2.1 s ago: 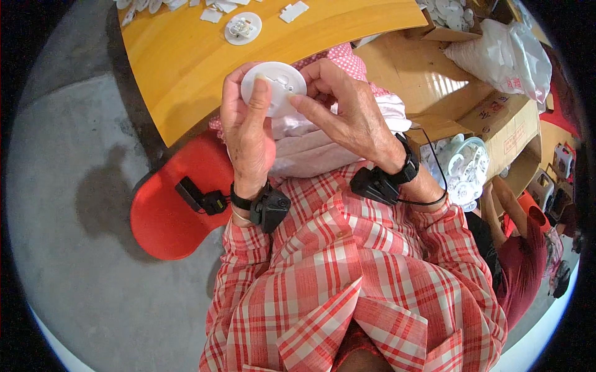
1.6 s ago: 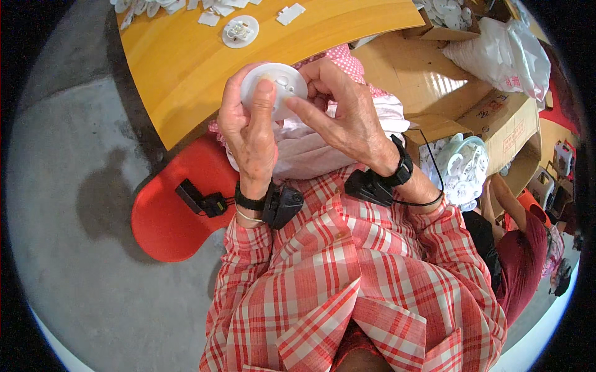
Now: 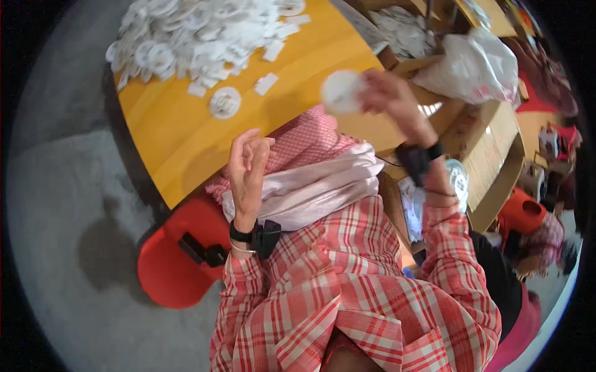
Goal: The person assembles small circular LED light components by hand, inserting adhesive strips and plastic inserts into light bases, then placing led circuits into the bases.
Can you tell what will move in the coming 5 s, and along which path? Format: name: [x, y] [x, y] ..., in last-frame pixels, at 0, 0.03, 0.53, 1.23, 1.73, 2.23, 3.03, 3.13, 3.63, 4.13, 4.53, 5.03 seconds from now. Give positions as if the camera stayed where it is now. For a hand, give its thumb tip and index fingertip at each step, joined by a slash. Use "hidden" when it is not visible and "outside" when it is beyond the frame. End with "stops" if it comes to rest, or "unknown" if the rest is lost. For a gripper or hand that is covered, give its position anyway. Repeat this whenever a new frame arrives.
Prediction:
round white plastic light base: [343, 92] [355, 78] hidden hidden hidden hidden hidden hidden hidden hidden hidden hidden
round white plastic light base: [224, 102] [224, 102] [224, 105] [213, 121] [221, 147] [235, 149] [234, 155] [237, 154] [248, 151] [245, 154] [248, 156] [250, 154]
white rectangular battery cover: [265, 84] [265, 84] [265, 84] [274, 92] [272, 111] [252, 144] [269, 141] [271, 146] [276, 139] [258, 155] [248, 163] [248, 160]
left hand: [263, 144]/[260, 132] [258, 144]/[256, 134] [234, 117]/[212, 110] [194, 125]/[215, 108] [189, 144]/[232, 123] [194, 147]/[238, 124] [205, 148]/[243, 130] [202, 151]/[239, 130] [211, 149]/[251, 132] [207, 147]/[248, 131] [209, 146]/[256, 134] [212, 144]/[258, 132]
right hand: [351, 105]/[350, 88] [369, 85]/[367, 72] [342, 66]/[340, 64] [277, 84]/[277, 78] [282, 100]/[284, 94] [268, 129]/[266, 119] [279, 126]/[266, 121] [281, 127]/[266, 123] [284, 131]/[288, 120] [280, 140]/[285, 130] [269, 149]/[275, 139] [267, 147]/[274, 137]

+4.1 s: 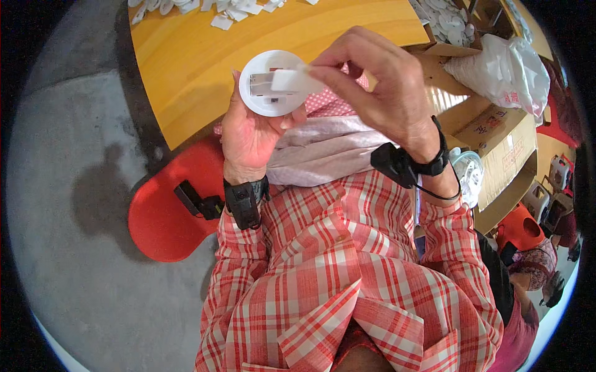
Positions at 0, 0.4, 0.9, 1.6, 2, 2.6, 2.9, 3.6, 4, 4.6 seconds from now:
round white plastic light base: [274, 83] [279, 85] [282, 83] [282, 82] [280, 84] [284, 83] [291, 72] [334, 92] [468, 25] hidden
white rectangular battery cover: [296, 81] [282, 88] [282, 86] [284, 83] [281, 85] [289, 84] [291, 75] [336, 94] hidden hidden
left hand: [224, 75]/[279, 62] [228, 73]/[289, 66] [232, 71]/[292, 66] [268, 75]/[282, 63] [273, 73]/[280, 62] [282, 66]/[278, 51] [274, 58]/[285, 50] [326, 85]/[319, 80] [243, 66]/[243, 59] [153, 8]/[148, 12]
right hand: [323, 72]/[331, 62] [308, 80]/[317, 70] [305, 78]/[315, 69] [313, 95]/[302, 65] [306, 96]/[314, 73] [314, 96]/[321, 80] [315, 83]/[320, 68] [358, 87]/[357, 77] [479, 33]/[475, 30] [441, 49]/[435, 48]

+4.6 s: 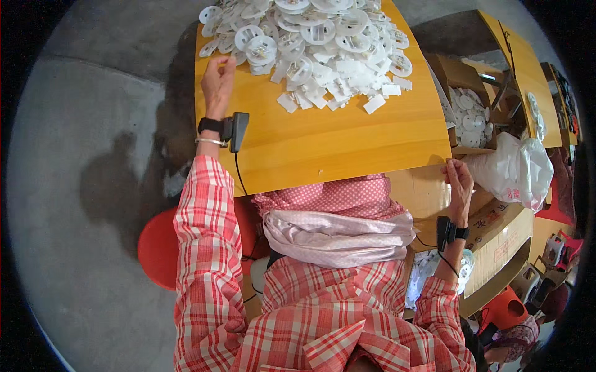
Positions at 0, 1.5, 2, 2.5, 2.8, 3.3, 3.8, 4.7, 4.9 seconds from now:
round white plastic light base: hidden [297, 161] [311, 184] [324, 173] [325, 172] [329, 175] [333, 180] [336, 190] [334, 188]
white rectangular battery cover: [374, 103] [369, 111] [382, 134] [331, 181] [331, 182] [333, 182] [335, 182] [339, 192] [337, 190]
left hand: [238, 61]/[230, 61] [270, 154]/[303, 149] [266, 160]/[325, 168] [282, 158]/[328, 154] [282, 156]/[329, 153] [283, 159]/[328, 154] [325, 171]/[331, 157] [342, 181]/[341, 163] [337, 180]/[336, 164]
right hand: [451, 164]/[447, 162] [378, 114]/[377, 102] [389, 130]/[396, 130] [348, 177]/[356, 172] [343, 176]/[352, 170] [345, 180]/[352, 173] [343, 194]/[358, 173] [343, 208]/[356, 183] [344, 207]/[355, 182]

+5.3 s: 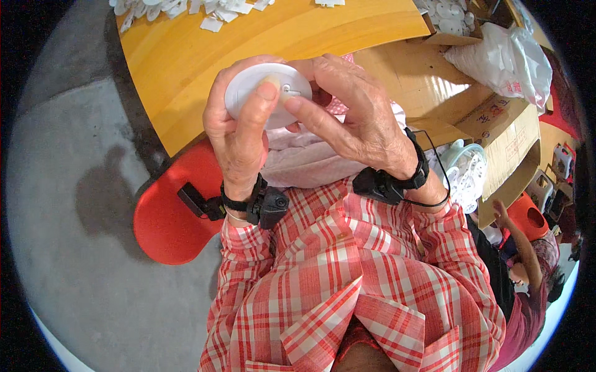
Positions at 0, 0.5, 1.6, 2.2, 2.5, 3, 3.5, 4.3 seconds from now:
round white plastic light base: [268, 95] [273, 98] [273, 100] [294, 84] [395, 28] hidden hidden hidden
white rectangular battery cover: [269, 96] [274, 99] [274, 101] [295, 85] [395, 28] hidden hidden hidden
left hand: [267, 84]/[262, 62] [274, 93]/[267, 69] [277, 88]/[269, 67] [295, 81]/[293, 61] [251, 78]/[259, 59] [179, 34]/[186, 28] unknown
right hand: [294, 113]/[293, 84] [301, 112]/[294, 91] [305, 102]/[295, 86] [323, 90]/[316, 74] [413, 34]/[402, 26] [461, 20]/[450, 17] [447, 63]/[439, 62] [328, 20]/[330, 3]

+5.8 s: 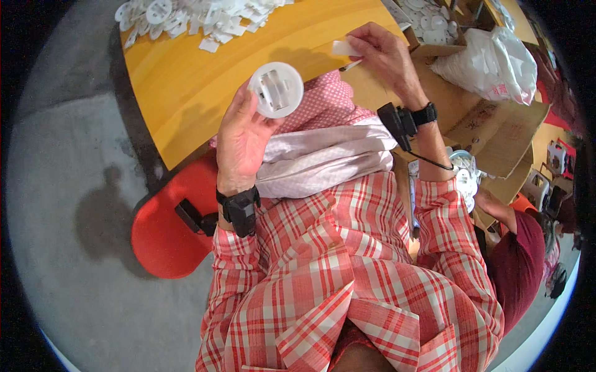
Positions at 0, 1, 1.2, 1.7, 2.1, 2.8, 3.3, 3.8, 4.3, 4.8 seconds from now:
white rectangular battery cover: [346, 48] [319, 73] [321, 75] [322, 78] [303, 84] [300, 85] [304, 86] [302, 90] [300, 92] [294, 101]
round white plastic light base: [276, 89] [309, 76] [311, 78] [312, 78] [296, 84] [293, 87] [299, 88] [296, 91] [293, 96] [284, 103]
left hand: [248, 92]/[262, 76] [303, 95]/[290, 61] [304, 96]/[292, 63] [304, 94]/[294, 59] [287, 82]/[278, 62] [289, 82]/[278, 68] [296, 85]/[284, 68] [300, 91]/[282, 71] [294, 85]/[281, 72] [277, 97]/[274, 86]
right hand: [352, 39]/[350, 38] [334, 67]/[339, 60] [333, 70]/[338, 63] [332, 72]/[337, 65] [321, 101]/[315, 75] [314, 95]/[324, 92] [315, 99]/[317, 86] [314, 105]/[317, 91] [307, 109]/[309, 95] [306, 113]/[304, 94]

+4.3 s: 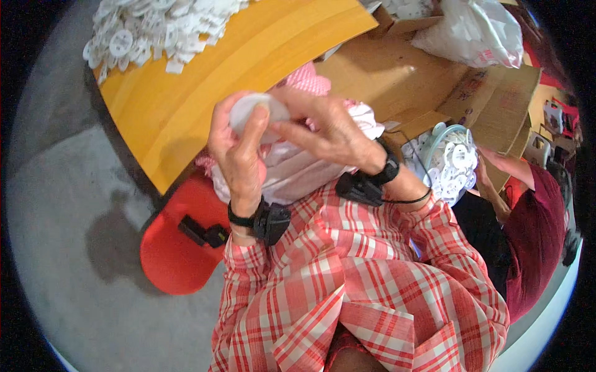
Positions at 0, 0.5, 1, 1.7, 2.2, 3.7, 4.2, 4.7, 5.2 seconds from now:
round white plastic light base: [260, 117] [255, 124] outside hidden hidden hidden hidden hidden hidden
round white plastic light base: hidden hidden hidden [159, 54] [155, 56] [223, 113] [232, 122] [237, 129] [264, 127]
white rectangular battery cover: hidden hidden hidden hidden hidden [257, 115] [273, 112] [271, 110] [273, 122]
left hand: [258, 107]/[245, 94] [247, 119]/[244, 107] [222, 116]/[231, 108] [164, 53]/[153, 50] [156, 60]/[149, 50] [185, 139]/[207, 102] [208, 151]/[214, 106] [208, 159]/[213, 109] [217, 128]/[251, 103]
right hand: [275, 128]/[276, 112] [276, 131]/[271, 112] [426, 2]/[420, 1] [360, 35]/[358, 36] [320, 19]/[319, 12] [268, 102]/[255, 98] [272, 109]/[274, 97] [283, 106]/[285, 98] [277, 115]/[281, 109]

